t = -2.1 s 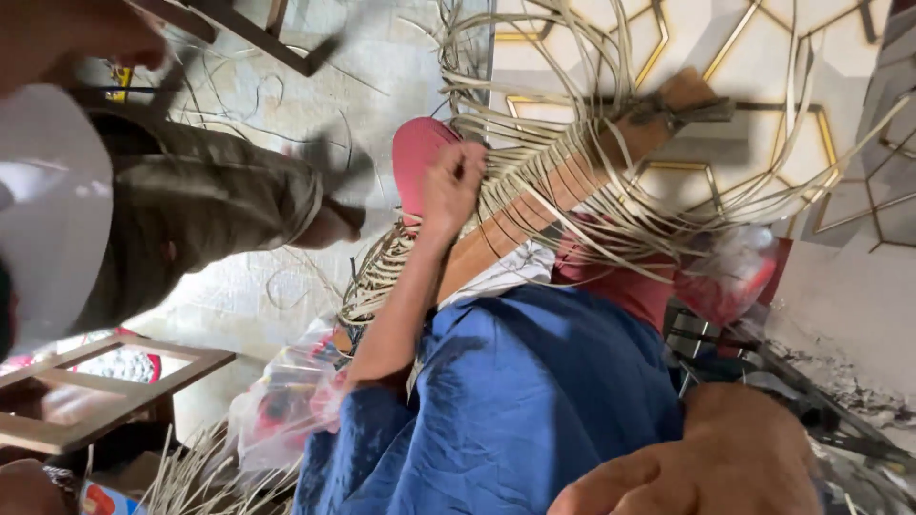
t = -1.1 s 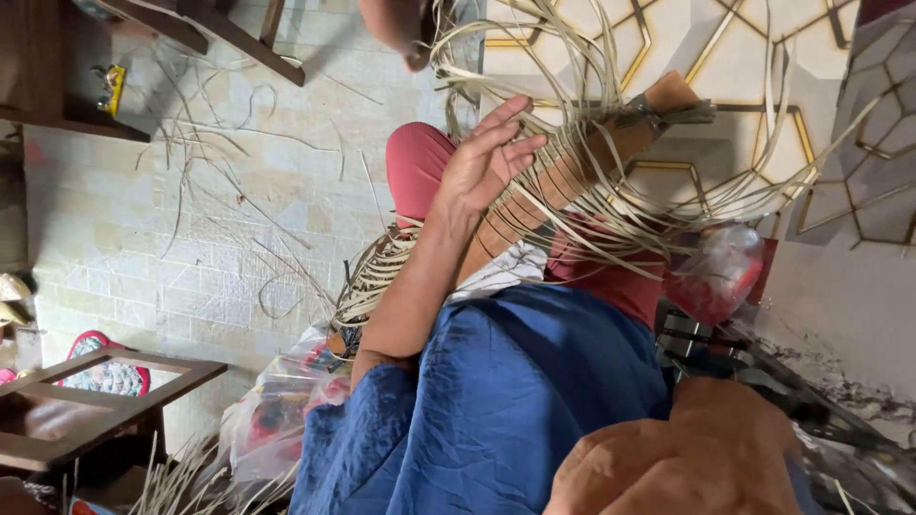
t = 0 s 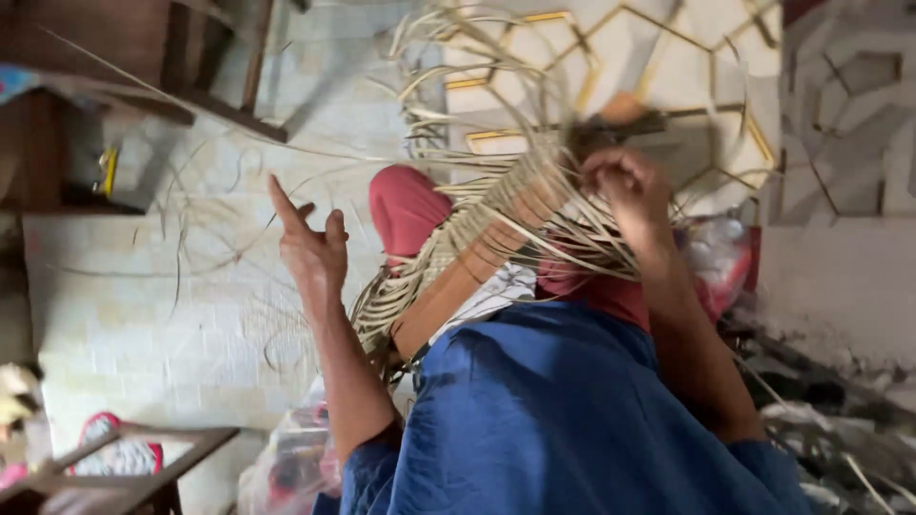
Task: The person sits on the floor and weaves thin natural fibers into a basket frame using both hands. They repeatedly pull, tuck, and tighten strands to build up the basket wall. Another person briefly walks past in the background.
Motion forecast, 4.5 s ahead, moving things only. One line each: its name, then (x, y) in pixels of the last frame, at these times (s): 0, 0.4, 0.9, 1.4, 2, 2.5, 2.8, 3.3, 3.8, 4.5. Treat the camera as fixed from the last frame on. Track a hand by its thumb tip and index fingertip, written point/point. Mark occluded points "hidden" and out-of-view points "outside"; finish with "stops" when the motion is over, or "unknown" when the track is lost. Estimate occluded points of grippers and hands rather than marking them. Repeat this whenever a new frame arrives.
wooden slat frame with woven fiber strands: (494, 226) (514, 212) (508, 208) (527, 235) (510, 223) (506, 224) (506, 224) stops
left hand: (333, 213)/(267, 182) (553, 127)/(521, 159) (545, 143)/(511, 156) (566, 184)/(532, 184) (555, 173)/(543, 160) (570, 167)/(556, 158) (565, 166)/(555, 155) (554, 136)/(527, 140) (452, 112)/(460, 108) (568, 154)/(534, 160)
right hand: (600, 175)/(588, 168) (598, 104)/(636, 107) (598, 96)/(618, 114) (632, 127)/(635, 114) (610, 129)/(638, 144) (561, 193)/(572, 180) (570, 166)/(566, 154) (578, 169)/(578, 162) (568, 168)/(567, 161) (578, 126)/(566, 123)

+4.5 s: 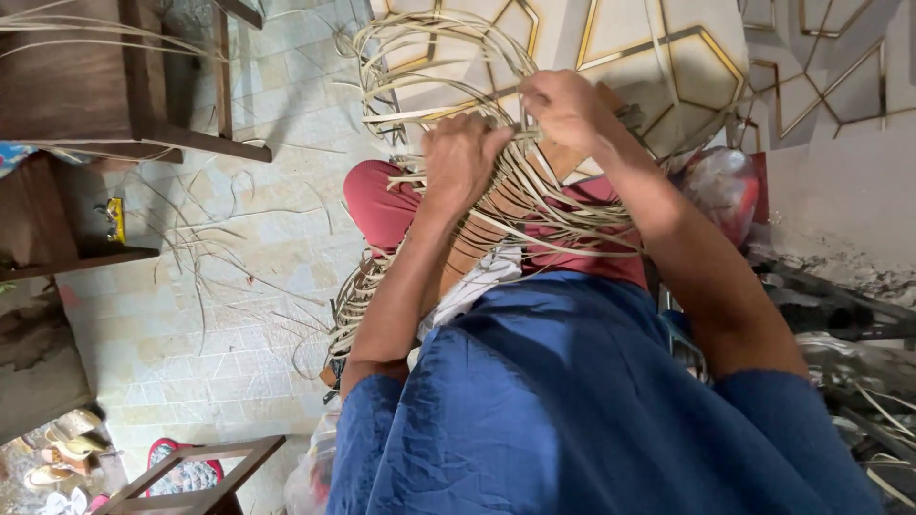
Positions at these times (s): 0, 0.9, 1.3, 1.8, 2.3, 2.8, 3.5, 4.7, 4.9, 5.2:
left hand: (513, 134)/(490, 145) (474, 148)/(484, 154) (473, 146)/(491, 161) (483, 145)/(496, 145) (497, 141)/(496, 146) (501, 139)/(497, 144) (482, 147)/(485, 156) (506, 142)/(497, 150) stops
right hand: (528, 100)/(517, 99) (556, 63)/(556, 67) (498, 119)/(497, 124) (497, 114)/(499, 124) (497, 149)/(507, 154) (512, 154)/(513, 156) (506, 118)/(507, 124) (512, 165)/(536, 159) (513, 154)/(525, 166) (523, 140)/(529, 143)

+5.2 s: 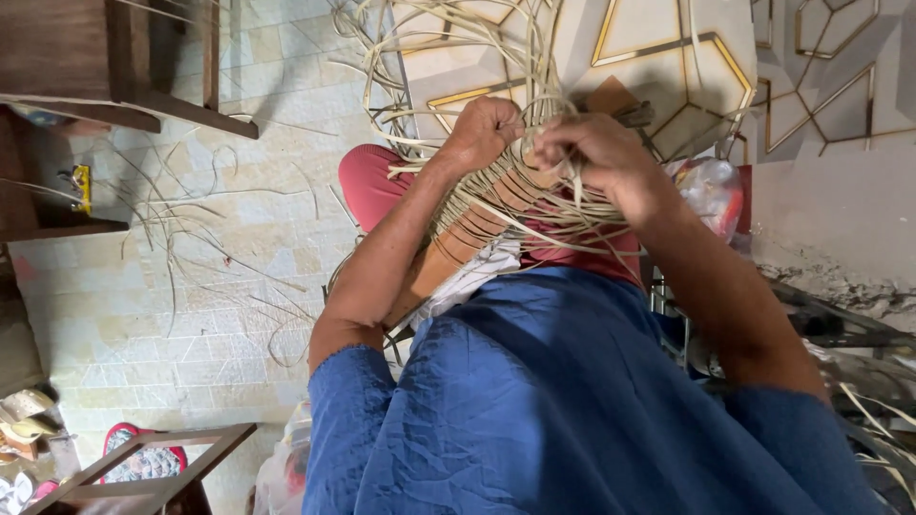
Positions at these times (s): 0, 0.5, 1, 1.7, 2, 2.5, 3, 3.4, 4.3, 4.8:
left hand: (523, 132)/(513, 138) (512, 131)/(501, 139) (527, 130)/(513, 136) (531, 129)/(513, 135) (532, 131)/(514, 135) (533, 136)/(512, 135) (543, 123)/(526, 135) (546, 127)/(514, 128) (536, 133)/(537, 135) (540, 128)/(538, 138)
right hand: (539, 132)/(544, 135) (538, 104)/(539, 100) (533, 132)/(542, 126) (534, 151)/(544, 155) (546, 158)/(556, 150) (559, 96)/(556, 101) (543, 145)/(555, 153) (562, 148)/(581, 143) (560, 102)/(564, 109) (554, 128)/(557, 130)

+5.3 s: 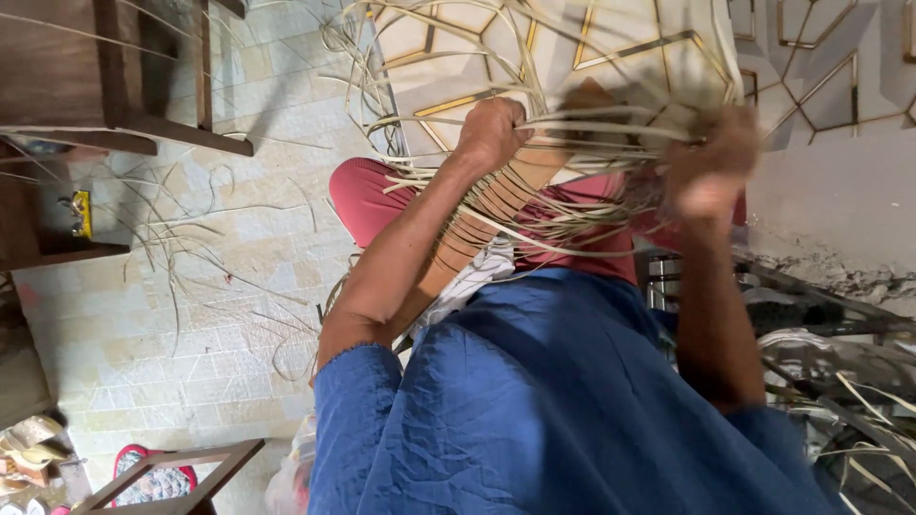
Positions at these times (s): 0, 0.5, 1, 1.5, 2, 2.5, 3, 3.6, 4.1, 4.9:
left hand: (532, 135)/(528, 132) (531, 135)/(527, 126) (526, 108)/(521, 117) unknown
right hand: (690, 138)/(700, 121) (610, 222)/(604, 210) (540, 211)/(555, 216) (546, 193)/(556, 193) (535, 147)/(533, 123) (537, 128)/(533, 121) (542, 123)/(537, 116) (536, 126)/(523, 134) (538, 104)/(522, 98) (533, 37)/(538, 21)

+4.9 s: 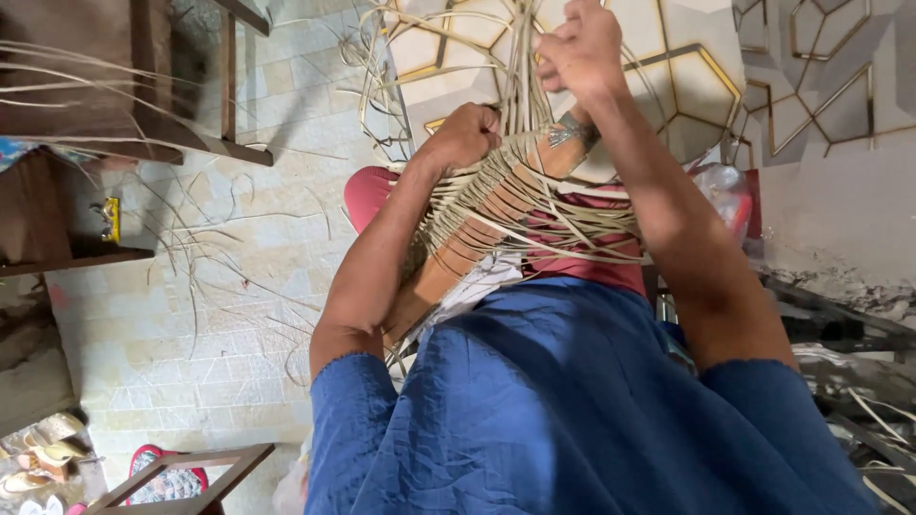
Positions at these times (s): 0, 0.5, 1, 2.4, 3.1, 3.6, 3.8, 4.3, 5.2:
left hand: (495, 140)/(497, 146) (485, 137)/(494, 150) (509, 141)/(507, 144) (498, 137)/(497, 147) (517, 135)/(508, 145) stops
right hand: (541, 46)/(547, 30) (506, 108)/(519, 124) (512, 147)/(512, 143) (516, 128)/(527, 138) (522, 161)/(532, 153) (516, 156)/(517, 172) (519, 156)/(524, 179) (532, 151)/(537, 147) (516, 150)/(529, 162)

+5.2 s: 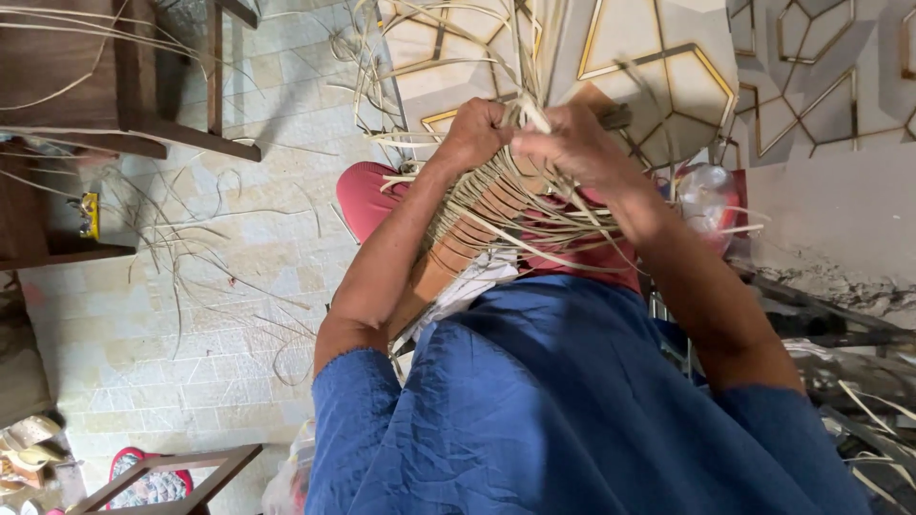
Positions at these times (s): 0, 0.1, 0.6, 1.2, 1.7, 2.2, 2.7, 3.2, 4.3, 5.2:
left hand: (516, 130)/(506, 141) (515, 129)/(504, 140) (521, 130)/(503, 140) (526, 138)/(507, 140) (522, 134)/(511, 144) (533, 129)/(514, 139) (531, 138)/(522, 139) (538, 142)/(528, 143) (542, 131)/(538, 139) (530, 127)/(529, 135)
right hand: (517, 147)/(531, 159) (522, 133)/(523, 140) (537, 149)/(552, 168) (542, 128)/(536, 116) (536, 121)/(535, 127) (549, 134)/(550, 128) (533, 164)/(552, 168) (545, 151)/(549, 157) (540, 141)/(559, 143) (756, 146)/(793, 138)

